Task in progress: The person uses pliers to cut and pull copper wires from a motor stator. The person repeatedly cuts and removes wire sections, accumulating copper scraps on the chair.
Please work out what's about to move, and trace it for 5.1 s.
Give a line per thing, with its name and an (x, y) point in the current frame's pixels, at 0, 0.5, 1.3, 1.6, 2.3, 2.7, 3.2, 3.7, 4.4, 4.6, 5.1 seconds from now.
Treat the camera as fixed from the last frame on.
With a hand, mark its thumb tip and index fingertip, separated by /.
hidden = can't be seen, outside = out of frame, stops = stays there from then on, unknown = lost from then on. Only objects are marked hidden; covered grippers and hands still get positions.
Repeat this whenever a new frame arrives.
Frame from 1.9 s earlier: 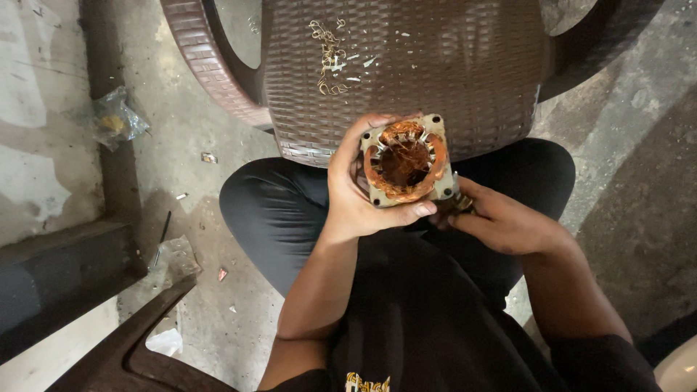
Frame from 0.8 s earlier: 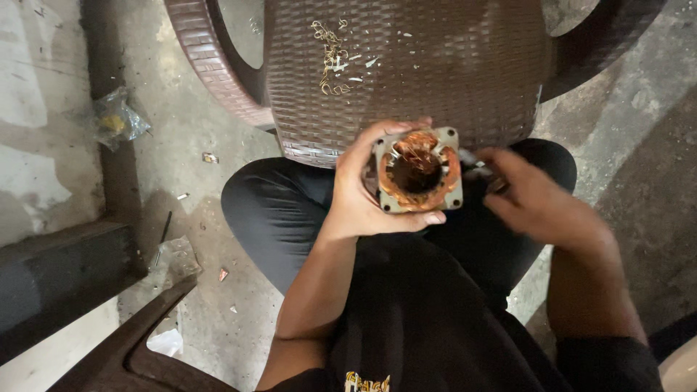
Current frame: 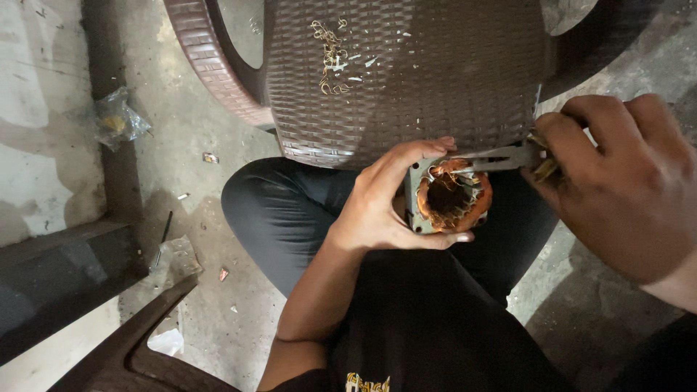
motor stator with copper windings: (449, 195) (450, 195) (444, 185) (447, 191) (450, 203) (452, 210) (452, 217) (451, 198) stops
long-nose pliers with yellow-black handles: (528, 157) (530, 158) (536, 193) (519, 205) (524, 217) (536, 221) (542, 221) (518, 213) (514, 223) (507, 223) (505, 217)
left hand: (460, 237)/(438, 149) (460, 239)/(439, 149) (459, 223)/(433, 144) (464, 228)/(440, 155) (454, 242)/(453, 177) (450, 243)/(463, 185) (450, 230)/(467, 194) (462, 235)/(451, 163) (456, 233)/(445, 172) stops
right hand: (528, 164)/(551, 129) (530, 154)/(561, 132) (527, 226)/(540, 219) (517, 237)/(538, 236) (512, 253)/(545, 259) (527, 274)/(575, 270) (533, 265)/(577, 268) (531, 243)/(525, 246) (524, 250)/(521, 251) (497, 264)/(504, 246) (484, 253)/(511, 262)

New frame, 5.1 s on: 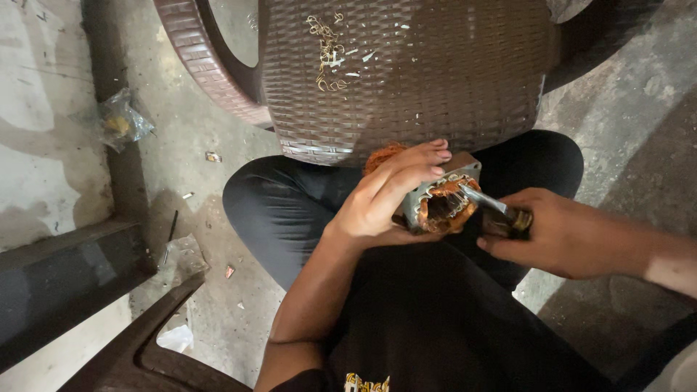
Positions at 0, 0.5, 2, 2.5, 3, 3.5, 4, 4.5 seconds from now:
motor stator with copper windings: (442, 197) (444, 201) (416, 175) (407, 175) (403, 172) (408, 174) (413, 181) (423, 190)
long-nose pliers with yellow-black handles: (505, 215) (515, 208) (354, 391) (392, 319) (415, 276) (430, 248) hidden hidden
left hand: (448, 229)/(440, 173) (450, 242)/(441, 173) (438, 213)/(398, 140) (428, 215)/(392, 139) (429, 210)/(386, 140) (435, 216)/(392, 139) (438, 224)/(397, 143) (444, 235)/(408, 150)
right hand: (484, 251)/(511, 259) (510, 236)/(527, 230) outside unknown

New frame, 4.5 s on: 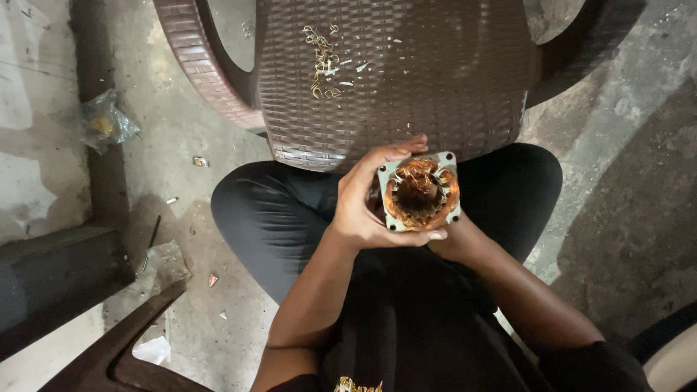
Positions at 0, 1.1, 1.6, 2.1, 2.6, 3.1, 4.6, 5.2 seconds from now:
long-nose pliers with yellow-black handles: hidden hidden hidden (439, 194) (438, 190) (437, 181) (431, 183) (427, 186)
left hand: (438, 237)/(406, 154) (437, 238)/(406, 157) (439, 242)/(414, 160) (442, 240)/(417, 159) (438, 237)/(415, 159) (436, 227)/(420, 150) (434, 223)/(420, 156) (435, 221)/(420, 158)
right hand: (401, 222)/(396, 199) (408, 228)/(399, 204) (403, 225)/(397, 198) (406, 228)/(401, 198) (410, 226)/(407, 198) (416, 219)/(407, 191) (401, 212)/(398, 194) (397, 207)/(399, 184)

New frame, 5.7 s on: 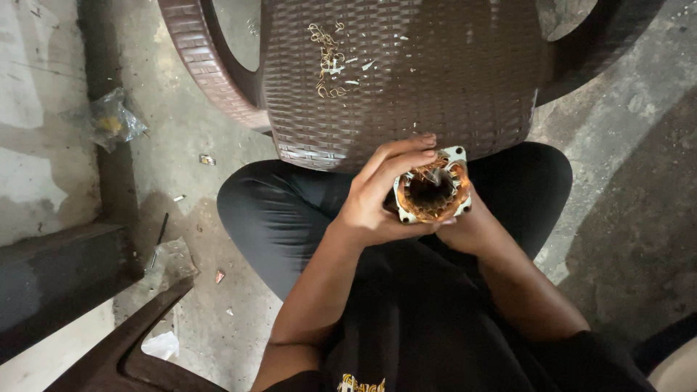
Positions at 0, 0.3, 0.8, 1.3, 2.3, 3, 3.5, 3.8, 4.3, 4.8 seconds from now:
motor stator with copper windings: (431, 187) (429, 183) (426, 191) (425, 202) (431, 185) (431, 196) (429, 201) (429, 202) (426, 195) (429, 191)
left hand: (444, 221)/(433, 156) (442, 220)/(423, 147) (443, 230)/(420, 150) (436, 245)/(421, 157) (453, 224)/(416, 149) (449, 238)/(418, 158) (448, 247)/(429, 167) (446, 249)/(431, 167) (447, 239)/(425, 161) (453, 230)/(424, 158)
right hand: (408, 209)/(411, 180) (409, 209)/(409, 180) (408, 218)/(409, 182) (413, 201)/(408, 184) (414, 215)/(403, 188) (412, 227)/(408, 171) (419, 186)/(405, 160) (443, 171)/(414, 163) (413, 221)/(407, 169) (412, 219)/(404, 170)

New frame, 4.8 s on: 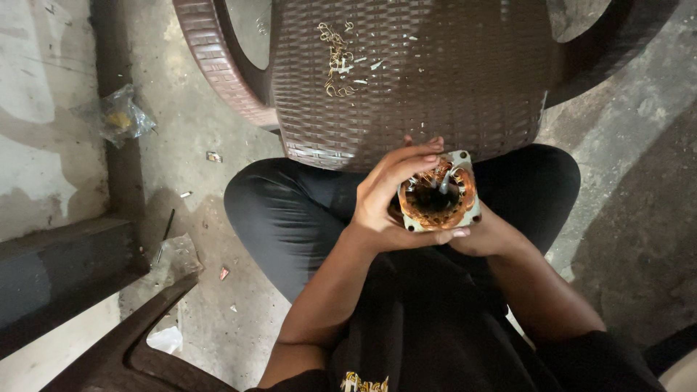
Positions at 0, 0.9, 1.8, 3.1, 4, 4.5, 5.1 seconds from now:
motor stator with copper windings: (438, 193) (437, 204) (439, 207) (432, 186) (432, 192) (434, 196) (430, 189)
left hand: (461, 233)/(434, 160) (453, 251)/(439, 167) (449, 254)/(436, 165) (461, 226)/(415, 151) (454, 238)/(427, 151) (454, 244)/(431, 161) (456, 234)/(423, 147)
right hand: (419, 221)/(412, 172) (418, 202)/(418, 145) (440, 156)/(424, 138) (420, 218)/(408, 180) (421, 184)/(416, 164) (421, 183)/(424, 170) (427, 233)/(408, 174)

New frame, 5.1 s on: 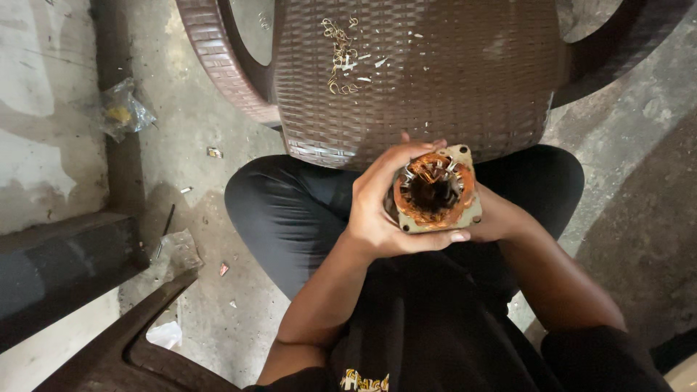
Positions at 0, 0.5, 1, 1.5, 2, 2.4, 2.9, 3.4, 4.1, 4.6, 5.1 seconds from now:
motor stator with copper windings: (435, 189) (430, 186) (425, 199) (431, 211) (434, 210) (438, 205) (440, 197) (431, 189) (409, 171) (412, 179) (432, 183)
long-nose pliers with yellow-black handles: hidden hidden hidden hidden hidden hidden hidden hidden (428, 262) (529, 198) (508, 173)
left hand: (460, 235)/(428, 147) (459, 227)/(419, 144) (443, 254)/(425, 162) (440, 267)/(437, 172) (442, 261)/(444, 173) (450, 255)/(440, 165) (462, 242)/(428, 153) (453, 232)/(412, 144) (434, 216)/(389, 130) (433, 221)/(395, 139) (451, 221)/(413, 147)
right hand: (430, 233)/(411, 173) (420, 227)/(405, 169) (412, 213)/(409, 187) (436, 195)/(444, 180) (439, 190)/(454, 178) (440, 187)/(451, 175) (429, 231)/(421, 169) (458, 220)/(453, 179) (422, 285)/(414, 266) (521, 229)/(508, 178) (529, 211)/(526, 145)

